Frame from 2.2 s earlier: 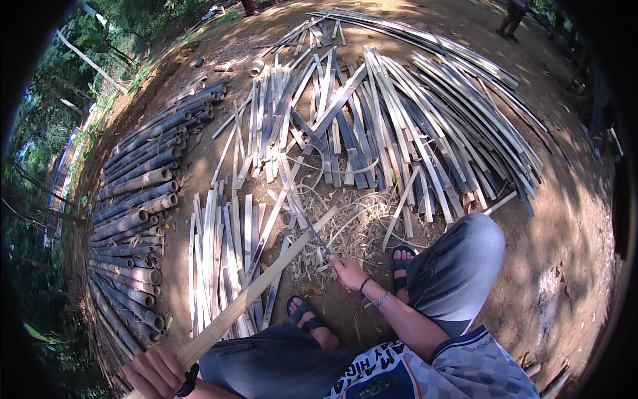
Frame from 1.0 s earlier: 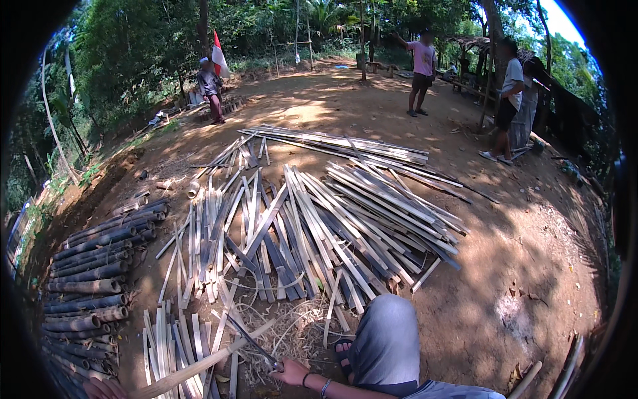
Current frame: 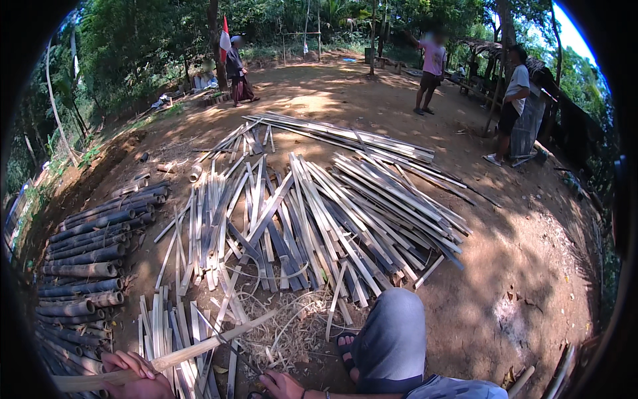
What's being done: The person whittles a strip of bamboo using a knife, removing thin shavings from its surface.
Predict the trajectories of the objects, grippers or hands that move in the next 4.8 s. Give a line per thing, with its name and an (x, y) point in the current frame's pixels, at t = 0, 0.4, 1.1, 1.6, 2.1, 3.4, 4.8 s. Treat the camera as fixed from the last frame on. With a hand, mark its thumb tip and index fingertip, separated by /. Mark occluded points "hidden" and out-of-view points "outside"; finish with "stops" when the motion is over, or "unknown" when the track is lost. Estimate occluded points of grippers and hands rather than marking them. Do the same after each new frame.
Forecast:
tapered bamboo strip: (181, 355) (170, 359) (159, 374) (170, 371) (173, 368) (183, 367) (184, 370)
long-bladed knife: (239, 359) (243, 342) (252, 347) (251, 349) (244, 357) (241, 350) (246, 337)
left hand: (99, 375)/(120, 364) (104, 391)/(117, 371) outside/(109, 387) outside/(111, 390) outside/(112, 391) outside/(116, 394) outside/(118, 396)
right hand: (260, 377)/(264, 382) (265, 368)/(270, 378) (272, 370)/(279, 378) (267, 371)/(271, 380) (259, 377)/(265, 384) (260, 371)/(267, 384) (264, 364)/(272, 373)

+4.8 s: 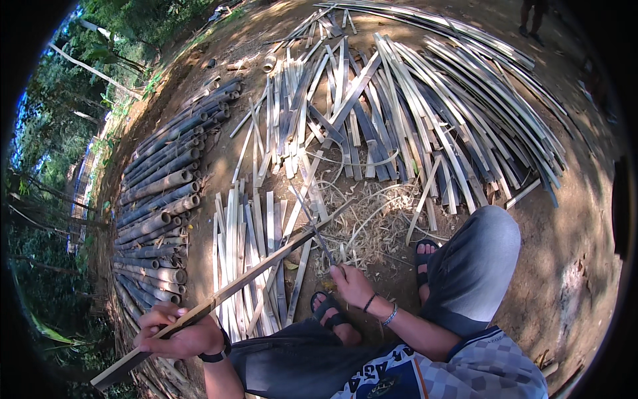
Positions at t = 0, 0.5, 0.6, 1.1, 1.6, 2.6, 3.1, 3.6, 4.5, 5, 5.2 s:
tapered bamboo strip: (232, 287) (235, 286) (235, 287) (233, 285) (232, 289) (239, 292) (239, 292) (235, 280) (237, 283) (251, 279) (256, 274)
long-bladed knife: (318, 235) (310, 239) (327, 229) (319, 238) (301, 247) (315, 235) (323, 227) (332, 229) (338, 228) (334, 238) (307, 243)
left hand: (140, 344)/(157, 328) (140, 344)/(156, 328) (141, 347)/(156, 329) (140, 340)/(155, 326) (143, 339)/(162, 332) (150, 355)/(162, 336) (149, 356)/(161, 337) (140, 348)/(160, 322) (148, 352)/(164, 326) (146, 346)/(166, 323) (144, 342)/(167, 323)
right hand: (333, 269)/(340, 279) (332, 272)/(340, 280) (338, 264)/(344, 273) (336, 269)/(343, 277) (327, 283)/(335, 289) (332, 272)/(337, 286) (337, 264)/(339, 280) (346, 263)/(349, 279) (344, 262)/(347, 275) (340, 266)/(345, 277) (327, 273)/(334, 280)

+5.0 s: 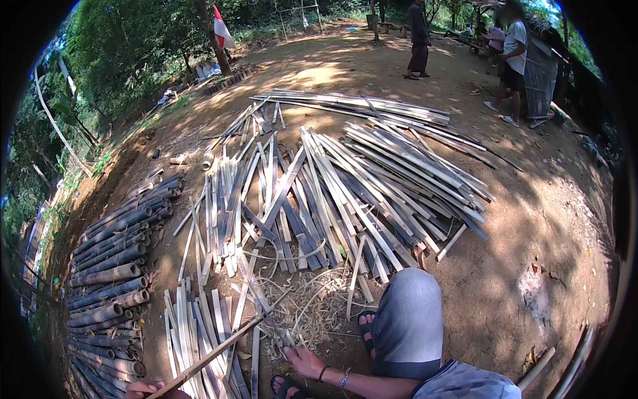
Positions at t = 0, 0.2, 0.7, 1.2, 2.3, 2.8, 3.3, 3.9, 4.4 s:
tapered bamboo strip: (207, 359) (211, 355) (209, 353) (185, 365) (187, 366) (188, 372) (194, 366) (202, 365) (200, 369)
long-bladed knife: (276, 326) (253, 333) (265, 330) (256, 330) (272, 319) (276, 324) (265, 339) (271, 319) (265, 331)
left hand: outside/(142, 395) outside/(142, 395) (119, 398)/(135, 392) outside outside outside unknown

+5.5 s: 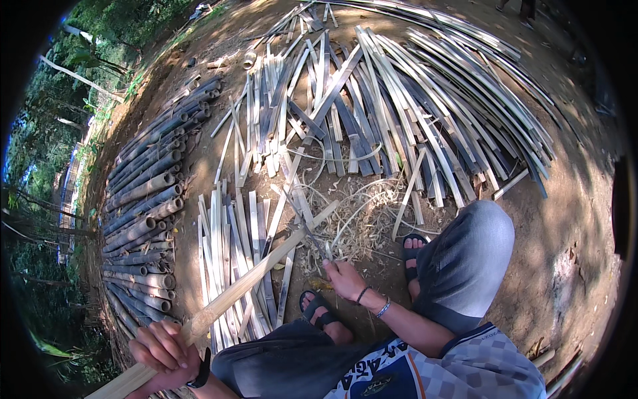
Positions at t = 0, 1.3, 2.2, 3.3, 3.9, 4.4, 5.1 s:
tapered bamboo strip: (229, 295) (227, 300) (213, 311) (219, 288) (212, 285) (190, 258) (148, 222)
long-bladed knife: (310, 235) (303, 253) (303, 255) (322, 227) (307, 239) (304, 243) (328, 228)
left hand: outside/(162, 374) outside/(168, 375) outside/(149, 381) (102, 381)/(138, 359) (95, 370)/(130, 351) (67, 309)/(102, 294) (66, 222)/(100, 219)
right hand: (326, 263)/(333, 277) (323, 271)/(331, 278) (325, 276)/(333, 283) (332, 258)/(338, 271) (323, 264)/(330, 276) (321, 270)/(327, 279) (340, 252)/(343, 268)

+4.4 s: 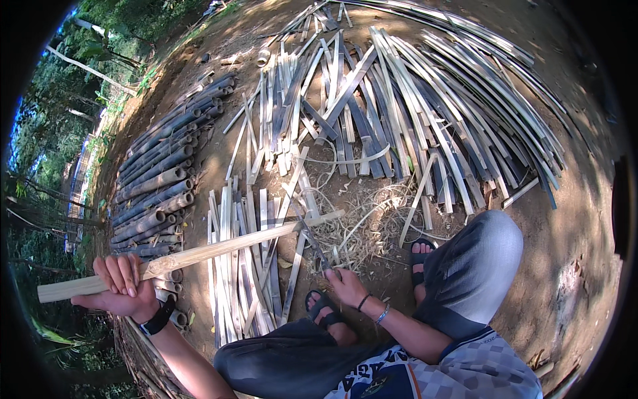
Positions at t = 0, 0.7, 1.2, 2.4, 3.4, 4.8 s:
tapered bamboo strip: (199, 254) (159, 217) (145, 219) (141, 254) outside (203, 363)
long-bladed knife: (313, 242) (337, 228) (332, 225) (310, 227) (309, 230) (317, 243)
left hand: (75, 299)/(111, 286) (77, 215)/(111, 212) (68, 209)/(112, 211) (67, 253)/(115, 248) unknown
right hand: (329, 270)/(334, 279) (348, 253)/(350, 269) (348, 252)/(347, 268) (332, 259)/(333, 274) (320, 267)/(324, 278) (328, 286)/(335, 288)

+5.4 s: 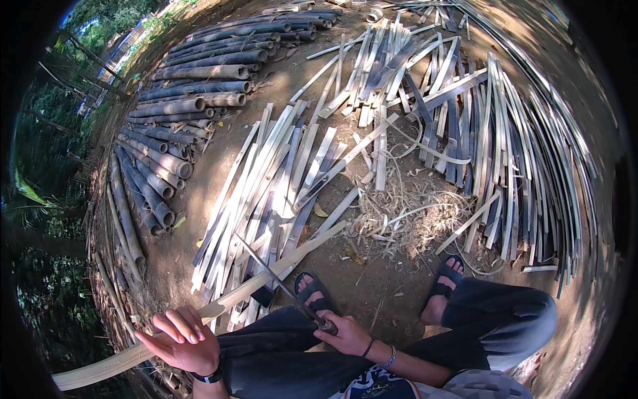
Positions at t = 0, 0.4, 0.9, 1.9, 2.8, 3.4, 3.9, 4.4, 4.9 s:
tapered bamboo strip: (229, 299) (237, 295) (252, 296) (252, 289) (244, 289) (244, 290) (247, 284) (258, 279) (248, 279)
long-bladed knife: (284, 287) (290, 268) (321, 264) (300, 261) (332, 257) (304, 261) (338, 254) (338, 256) (297, 262)
left hand: (136, 334)/(177, 341) (134, 338)/(174, 344) (142, 356)/(191, 362) (135, 341)/(183, 353) (132, 333)/(175, 342) (131, 333)/(176, 344) (131, 325)/(175, 340) (132, 325)/(177, 342) (127, 312)/(166, 330)
right hand: (317, 330)/(326, 324) (321, 304)/(320, 307) (334, 290)/(332, 298) (330, 292)/(332, 299) (339, 285)/(339, 292) (335, 288)/(337, 297) (342, 283)/(344, 291) (341, 283)/(340, 294) (325, 292)/(325, 296)

